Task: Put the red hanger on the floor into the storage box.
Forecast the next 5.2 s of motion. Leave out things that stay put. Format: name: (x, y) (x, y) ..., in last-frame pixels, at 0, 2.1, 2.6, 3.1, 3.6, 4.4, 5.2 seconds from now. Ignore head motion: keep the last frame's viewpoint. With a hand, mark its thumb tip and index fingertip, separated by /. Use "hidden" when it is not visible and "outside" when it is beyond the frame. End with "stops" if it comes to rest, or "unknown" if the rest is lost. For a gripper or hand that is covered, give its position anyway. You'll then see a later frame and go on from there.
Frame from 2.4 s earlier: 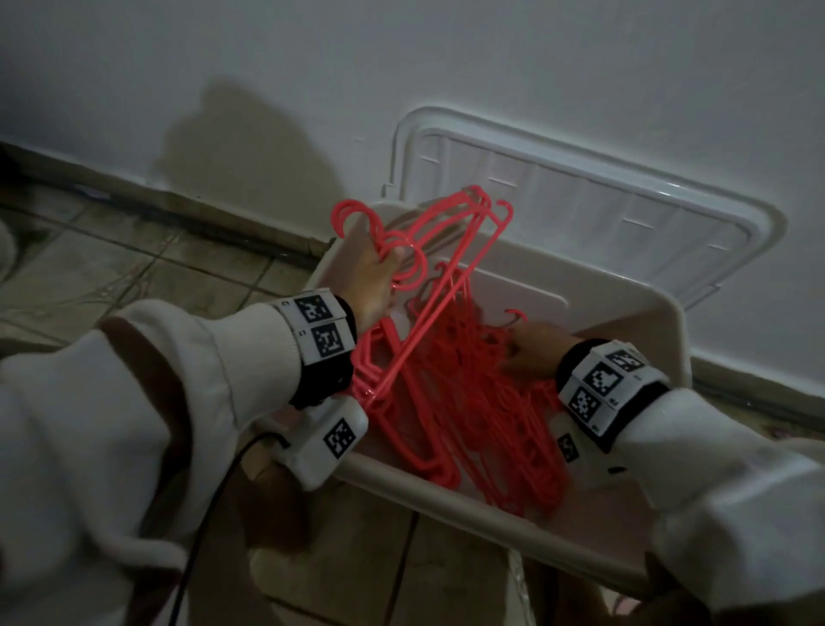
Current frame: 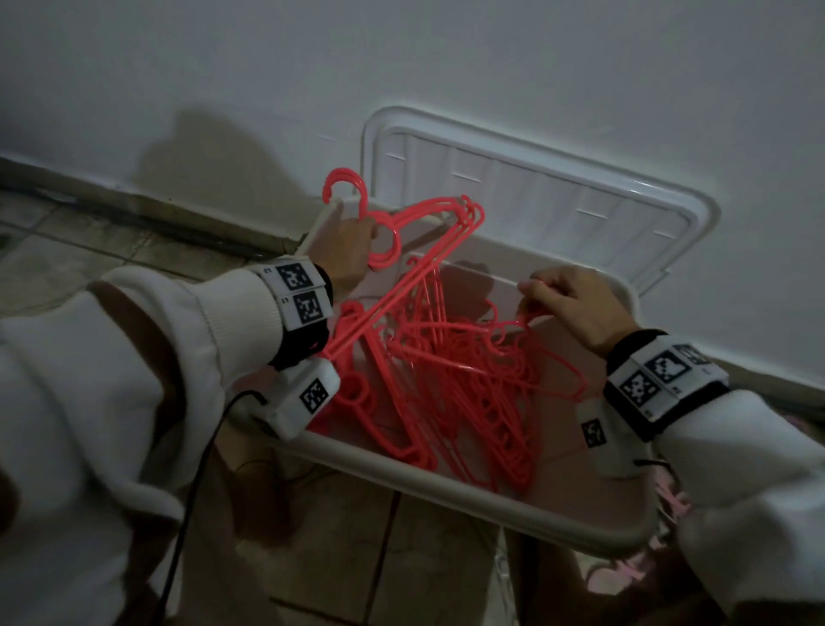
bunch of red plastic hangers: (393, 265) (404, 297) (402, 299) (405, 295) (404, 284) (403, 292) (426, 346)
single red plastic hanger: (490, 351) hidden hidden (467, 349) (487, 340) (533, 318) (526, 285)
pile of red plastic hangers: (483, 407) (459, 364) (447, 383) (485, 405) stops
left hand: (369, 244)/(375, 240) (388, 272)/(389, 281) (386, 273)/(390, 296) (393, 263)/(399, 281) (410, 263)/(402, 281) (405, 285)/(405, 291) (426, 344)/(419, 345)
right hand: (515, 283)/(523, 315) (405, 432)/(393, 413) (428, 387)/(427, 374) (467, 343)/(468, 339) (519, 313)/(512, 313) (570, 283)/(557, 302) (569, 255)/(554, 272)

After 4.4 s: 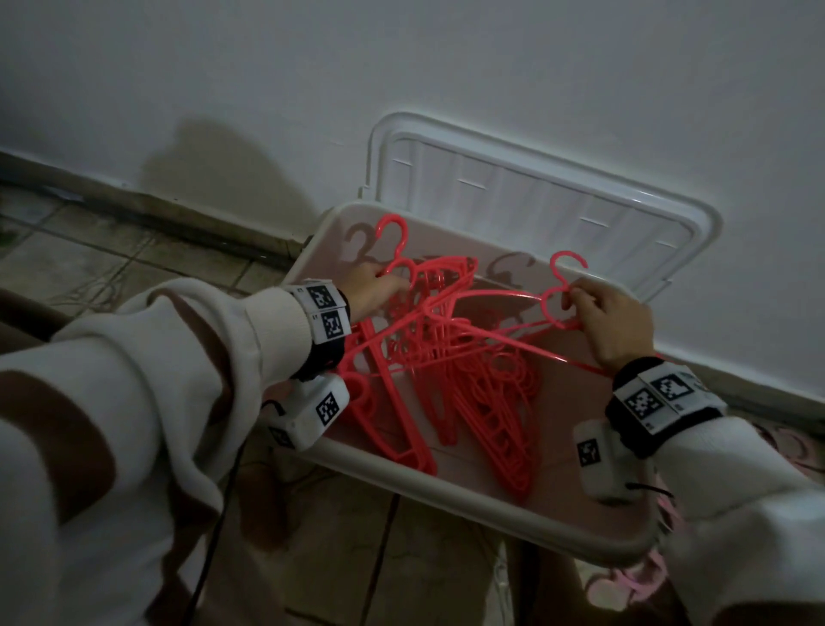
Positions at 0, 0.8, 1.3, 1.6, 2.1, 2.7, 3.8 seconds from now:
bunch of red plastic hangers: (406, 294) (428, 349) (427, 360) (414, 349) (408, 351) (402, 341) (411, 339)
single red plastic hanger: (535, 323) (529, 291) (492, 315) (488, 315) (518, 294) (501, 332) (433, 335)
left hand: (408, 287)/(408, 293) (428, 347)/(421, 348) (438, 349)/(413, 354) (432, 339)/(413, 346) (410, 346)/(405, 339) (406, 340)/(406, 338) (384, 340)/(403, 330)
right hand: (573, 289)/(559, 308) (572, 262)/(557, 278) (518, 290)/(525, 299) (511, 289)/(516, 297) (541, 272)/(544, 282) (483, 304)/(502, 301) (460, 324)/(478, 270)

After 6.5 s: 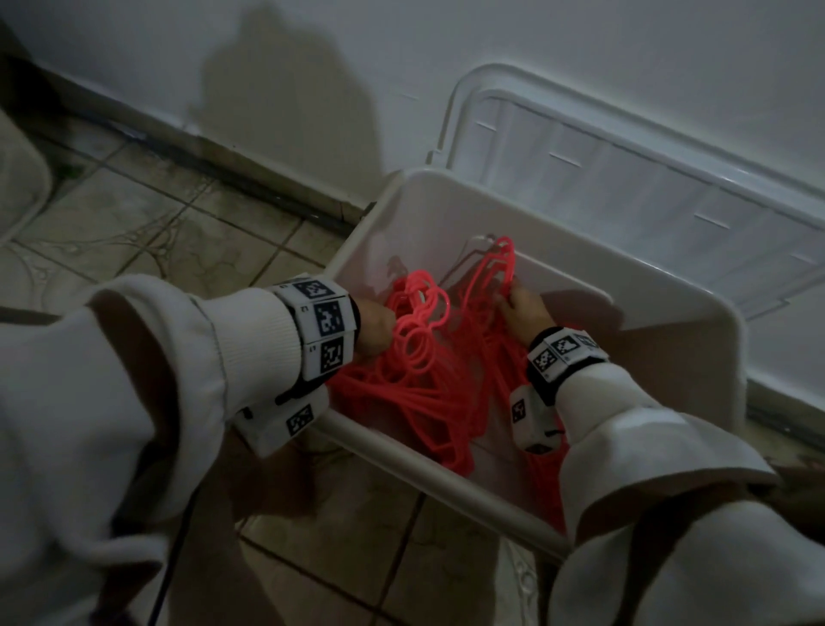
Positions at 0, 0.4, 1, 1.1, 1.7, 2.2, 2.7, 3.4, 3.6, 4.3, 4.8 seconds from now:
bunch of red plastic hangers: hidden hidden (421, 342) (427, 338) (463, 291) (475, 311) (491, 340) (509, 366) (511, 360) (511, 354) (561, 329)
bundle of red ring-neck hangers: (492, 316) (530, 299) (588, 331) (593, 330) (542, 314) (530, 328) (508, 349) (523, 372) (521, 367) (517, 358) (567, 335)
right hand: (496, 295)/(500, 284) (564, 249)/(551, 253) (646, 277)/(638, 283) (651, 267)/(638, 279) (480, 367)/(476, 370) (475, 386)/(463, 368) (543, 350)/(549, 298) (534, 364)/(525, 342) (529, 359)/(525, 339) (544, 349)/(536, 340) (588, 320)/(564, 304)

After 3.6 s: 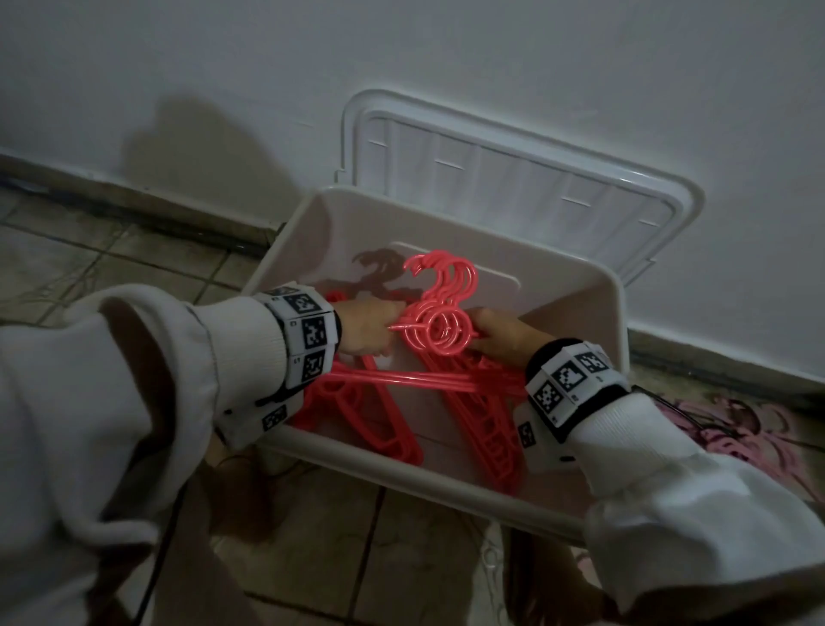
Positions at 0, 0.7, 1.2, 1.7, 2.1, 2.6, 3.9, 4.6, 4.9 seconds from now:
bunch of red plastic hangers: (432, 346) (432, 341) (466, 310) (446, 322) (435, 314) (424, 310) (421, 301) (397, 270) (399, 264)
bundle of red ring-neck hangers: (442, 351) (437, 344) (472, 314) (458, 329) (455, 327) (455, 327) (462, 326) (474, 323) (476, 314)
left hand: (389, 337)/(401, 332) (403, 321)/(402, 320) (468, 299)/(460, 307) (433, 297)/(424, 318) (416, 302)/(399, 315) (393, 308)/(393, 319) (409, 281)/(392, 308) (380, 258)/(372, 283) (386, 259)/(384, 284)
right hand: (448, 342)/(444, 326) (460, 331)/(454, 326) (491, 299)/(471, 289) (466, 317)/(462, 301) (460, 305)/(459, 287) (471, 308)/(457, 290) (481, 311)/(476, 290) (490, 305)/(496, 303) (492, 301)/(503, 294)

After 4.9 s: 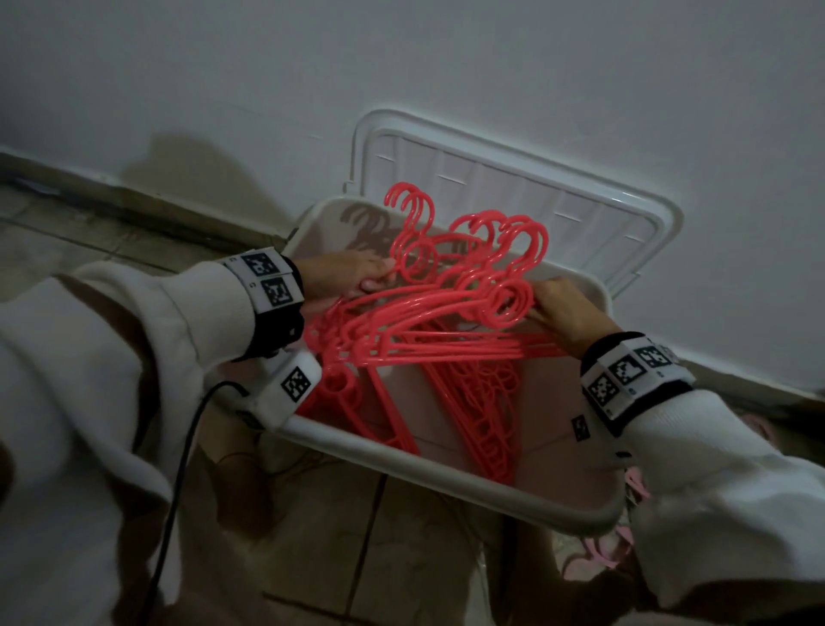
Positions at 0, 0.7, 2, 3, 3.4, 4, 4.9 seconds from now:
bunch of red plastic hangers: (406, 268) (395, 295) (361, 284) (358, 297) (364, 291) (357, 282) (354, 276)
bundle of red ring-neck hangers: (477, 316) (467, 321) (464, 352) (449, 348) (456, 352) stops
pile of red plastic hangers: (477, 404) (477, 404) (477, 404) (477, 404) (476, 383) stops
left hand: (394, 264)/(392, 286) (382, 306)/(382, 313) (362, 288)/(347, 294) (366, 300)/(346, 302) (369, 298)/(351, 298) (363, 287)/(344, 284) (358, 278)/(340, 275)
right hand: (493, 303)/(501, 299) (487, 297)/(493, 296) (492, 400)/(495, 372) (449, 357)/(459, 353) (454, 374)/(474, 373) (430, 367)/(437, 357) (440, 387)/(462, 367)

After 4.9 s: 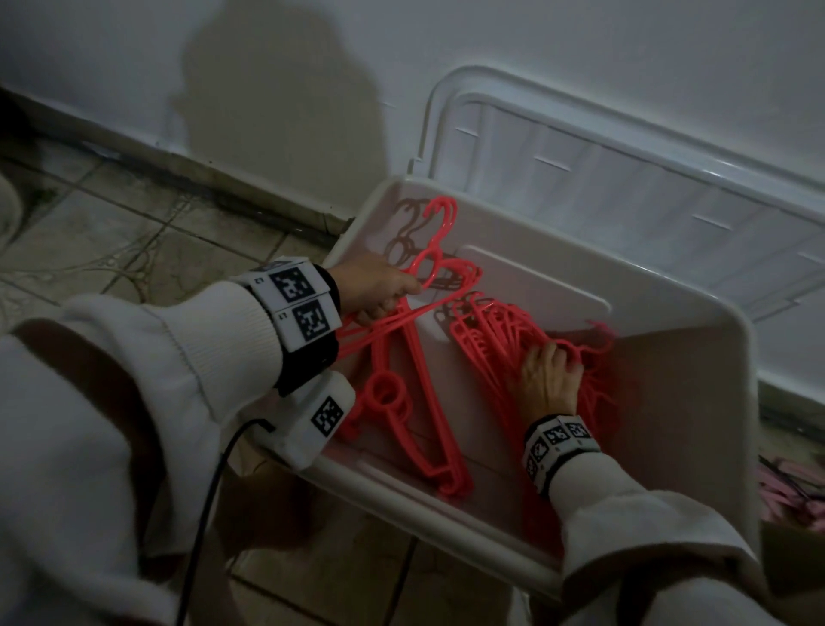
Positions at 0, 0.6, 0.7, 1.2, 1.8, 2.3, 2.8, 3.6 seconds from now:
bunch of red plastic hangers: (416, 287) (418, 290) (418, 290) (422, 291) (424, 291) (426, 291) (438, 295) (440, 298)
bundle of red ring-neck hangers: (526, 368) (527, 373) (527, 373) (529, 374) (531, 372) (542, 374) (542, 382) (542, 375)
pile of red plastic hangers: (539, 400) (542, 406) (543, 406) (545, 410) (543, 406) (548, 412) (550, 417) (553, 408)
left hand: (420, 287)/(400, 287) (423, 287)/(403, 287) (424, 288)/(403, 288) (427, 289)/(405, 292) (426, 291)/(405, 292) (432, 293)/(411, 293) (440, 298)/(425, 298) (443, 299)/(426, 297)
right hand: (501, 406)/(530, 386) (476, 421)/(494, 333) (493, 425)/(506, 333) (513, 441)/(536, 369) (482, 432)/(465, 382) (524, 451)/(508, 367) (521, 438)/(524, 351) (481, 387)/(469, 379)

